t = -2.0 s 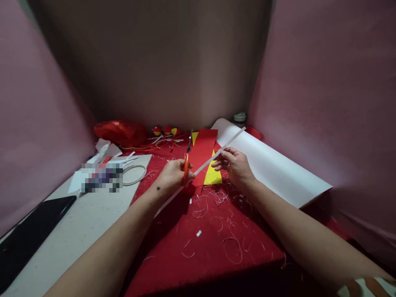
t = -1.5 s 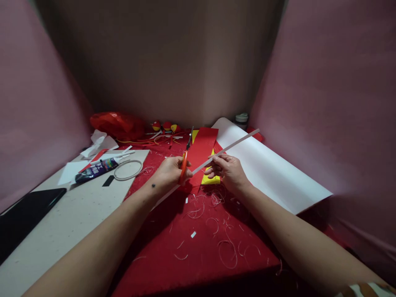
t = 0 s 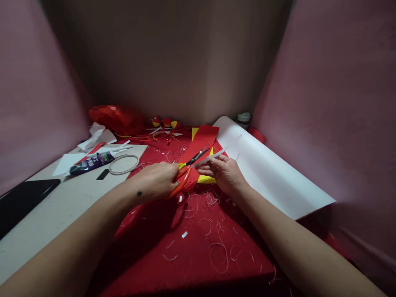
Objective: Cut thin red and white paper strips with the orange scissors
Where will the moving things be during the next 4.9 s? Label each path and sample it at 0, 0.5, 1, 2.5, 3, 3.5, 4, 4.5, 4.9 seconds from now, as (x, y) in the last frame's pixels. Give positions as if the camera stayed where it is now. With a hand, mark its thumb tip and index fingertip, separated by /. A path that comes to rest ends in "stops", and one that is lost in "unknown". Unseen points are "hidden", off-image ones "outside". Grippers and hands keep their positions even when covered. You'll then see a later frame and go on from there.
orange-handled scissors: (187, 166) (188, 171) (188, 170) (190, 170) (190, 171) (192, 171) (192, 172) (181, 153) (178, 150)
long thin white paper strip: (196, 167) (200, 166) (202, 164) (203, 164) (203, 165) (203, 165) (204, 165) (194, 166) (192, 164)
left hand: (182, 179)/(175, 183) (183, 184)/(176, 184) (181, 183)/(175, 183) (182, 185)/(177, 182) (179, 183)/(178, 184) (185, 188)/(181, 185) (187, 190)/(183, 185) (188, 169)/(187, 163) (184, 171)/(184, 165)
right hand: (209, 159)/(211, 161) (212, 157)/(212, 158) (212, 156)/(212, 159) (209, 161)/(208, 160) (208, 161)/(207, 161) (209, 161)/(208, 160) (206, 164)/(207, 162) (209, 160)/(210, 161) (217, 153)/(221, 155)

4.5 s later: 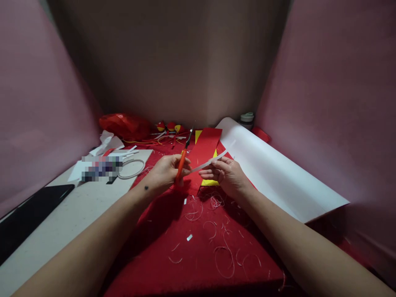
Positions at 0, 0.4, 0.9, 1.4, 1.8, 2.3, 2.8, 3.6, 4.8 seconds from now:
orange-handled scissors: (184, 156) (181, 154) (181, 153) (182, 154) (186, 156) (190, 173) (191, 173) (194, 175) (191, 153)
long thin white paper strip: (197, 168) (195, 167) (194, 168) (203, 165) (199, 170) (207, 165) (209, 164) (210, 164) (197, 168)
left hand: (191, 172)/(191, 166) (187, 174)/(187, 168) (190, 173)/(188, 165) (193, 173)/(189, 165) (184, 173)/(182, 172) (185, 185)/(178, 186) (186, 184)/(178, 185) (184, 185)/(180, 188) (191, 169)/(190, 169)
right hand: (212, 162)/(213, 163) (220, 155)/(223, 156) (217, 158)/(216, 156) (212, 161)/(211, 161) (207, 166)/(208, 168) (211, 164)/(212, 164) (211, 164)/(212, 164) (212, 165)/(214, 165) (207, 165)/(204, 169)

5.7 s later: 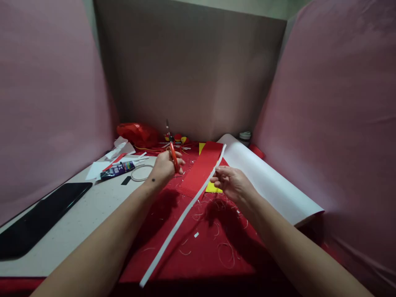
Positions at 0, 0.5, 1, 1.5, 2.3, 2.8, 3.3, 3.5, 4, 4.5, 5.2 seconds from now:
orange-handled scissors: (171, 148) (204, 174) (203, 185) (204, 185) (205, 185) (199, 163) (196, 169) (195, 169) (195, 170) (194, 169) (192, 168)
long thin white paper strip: (192, 204) (200, 188) (210, 181) (212, 178) (211, 179) (207, 180) (204, 182) (205, 181) (207, 181) (210, 178) (217, 174)
left hand: (184, 161)/(183, 157) (202, 191)/(195, 196) (204, 201)/(195, 200) (203, 203)/(194, 198) (199, 202)/(197, 202) (197, 178)/(195, 179) (197, 187)/(196, 183) (196, 188)/(195, 183) (196, 189)/(195, 184) (193, 187)/(194, 182) (193, 185)/(194, 180)
right hand: (217, 169)/(218, 170) (219, 172)/(222, 174) (221, 172)/(223, 173) (221, 173)/(223, 173) (221, 172)/(224, 173) (222, 171)/(226, 173) (223, 170)/(228, 172) (224, 170)/(228, 172) (225, 170)/(228, 171) (228, 169)/(231, 170) (235, 166)/(237, 166)

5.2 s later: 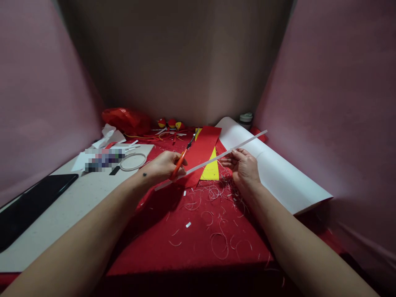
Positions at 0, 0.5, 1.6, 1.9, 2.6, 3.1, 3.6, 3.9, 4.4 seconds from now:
orange-handled scissors: (183, 155) (182, 156) (192, 157) (193, 170) (195, 172) (197, 172) (187, 154) stops
long thin white paper strip: (211, 161) (215, 159) (205, 166) (208, 164) (212, 163) (212, 163) (205, 165) stops
left hand: (184, 173)/(186, 168) (184, 174)/(187, 168) (189, 178)/(186, 176) (192, 184)/(185, 186) (195, 190)/(184, 184) (189, 188)/(185, 189) (189, 174)/(187, 169) stops
right hand: (232, 151)/(234, 151) (236, 149)/(239, 149) (209, 163)/(210, 166) (211, 163)/(211, 163) (210, 164)/(210, 163) (211, 164)/(211, 164) (212, 163)/(215, 163) (215, 160)/(218, 161) (211, 164)/(210, 165)

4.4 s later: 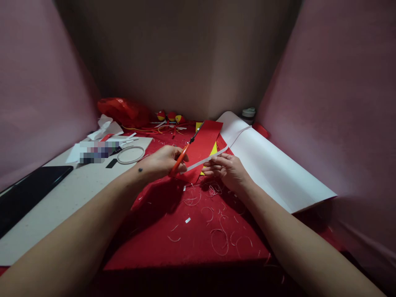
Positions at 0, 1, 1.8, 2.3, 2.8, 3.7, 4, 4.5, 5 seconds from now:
orange-handled scissors: (186, 148) (178, 143) (184, 145) (183, 146) (163, 137) (123, 118) (118, 115) (113, 116) (112, 115)
long thin white paper strip: (204, 161) (200, 163) (204, 160) (203, 158) (217, 136) (203, 131) (202, 130) (209, 132) (207, 130)
right hand: (212, 159)/(211, 160) (213, 159)/(212, 160) (212, 157)/(212, 159) (226, 145)/(224, 145) (252, 126)/(251, 124) (253, 132)/(249, 129) (255, 131)/(252, 128) (258, 133)/(254, 130) (258, 134)/(254, 129)

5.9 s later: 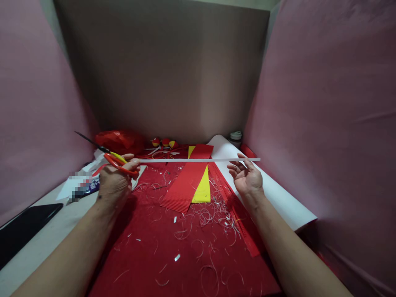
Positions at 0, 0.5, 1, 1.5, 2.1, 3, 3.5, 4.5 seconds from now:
orange-handled scissors: (110, 155) (113, 155) (116, 155) (137, 166) (155, 168) (180, 194) (183, 195) (184, 196)
long thin white paper strip: (195, 160) (196, 160) (197, 161) (205, 168) (212, 173) (209, 179) (207, 181) (207, 182)
left hand: (143, 161)/(136, 156) (143, 162)/(137, 156) (148, 162)/(140, 158) (161, 169)/(156, 164) (174, 177)/(170, 172) (180, 211)/(173, 208) (183, 207)/(175, 206) (177, 206)/(173, 206)
right hand: (246, 160)/(240, 155) (245, 159)/(240, 155) (236, 162)/(238, 158) (207, 175)/(207, 172) (208, 175)/(207, 176) (207, 181)/(207, 182) (204, 184)/(204, 184) (204, 184)/(205, 185)

